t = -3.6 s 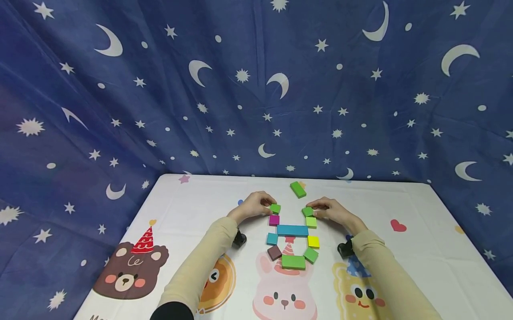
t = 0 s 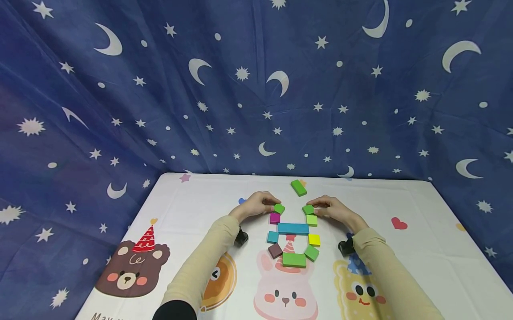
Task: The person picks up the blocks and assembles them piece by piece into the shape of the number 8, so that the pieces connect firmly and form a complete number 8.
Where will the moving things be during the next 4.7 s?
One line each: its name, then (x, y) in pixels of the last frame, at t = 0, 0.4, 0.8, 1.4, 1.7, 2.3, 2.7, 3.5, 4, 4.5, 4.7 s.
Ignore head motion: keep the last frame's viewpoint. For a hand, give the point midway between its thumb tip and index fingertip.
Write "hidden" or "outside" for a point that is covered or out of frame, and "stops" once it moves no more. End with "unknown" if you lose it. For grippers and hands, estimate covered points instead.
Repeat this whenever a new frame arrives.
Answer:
right hand: (311, 207) (310, 207) (310, 207) (311, 205) (311, 204) (310, 195) (305, 190) (301, 190) stops

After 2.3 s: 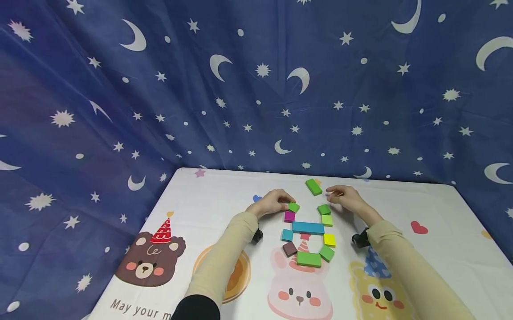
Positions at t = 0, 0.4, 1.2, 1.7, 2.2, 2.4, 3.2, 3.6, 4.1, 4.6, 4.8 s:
green rectangular block: (313, 187) (313, 187) (312, 186) (312, 185) (312, 185) (311, 186) (310, 191) (310, 194) (309, 198) stops
right hand: (326, 195) (320, 189) (316, 190) (315, 190) (315, 191) (315, 191) (314, 195) (313, 197) (312, 200) stops

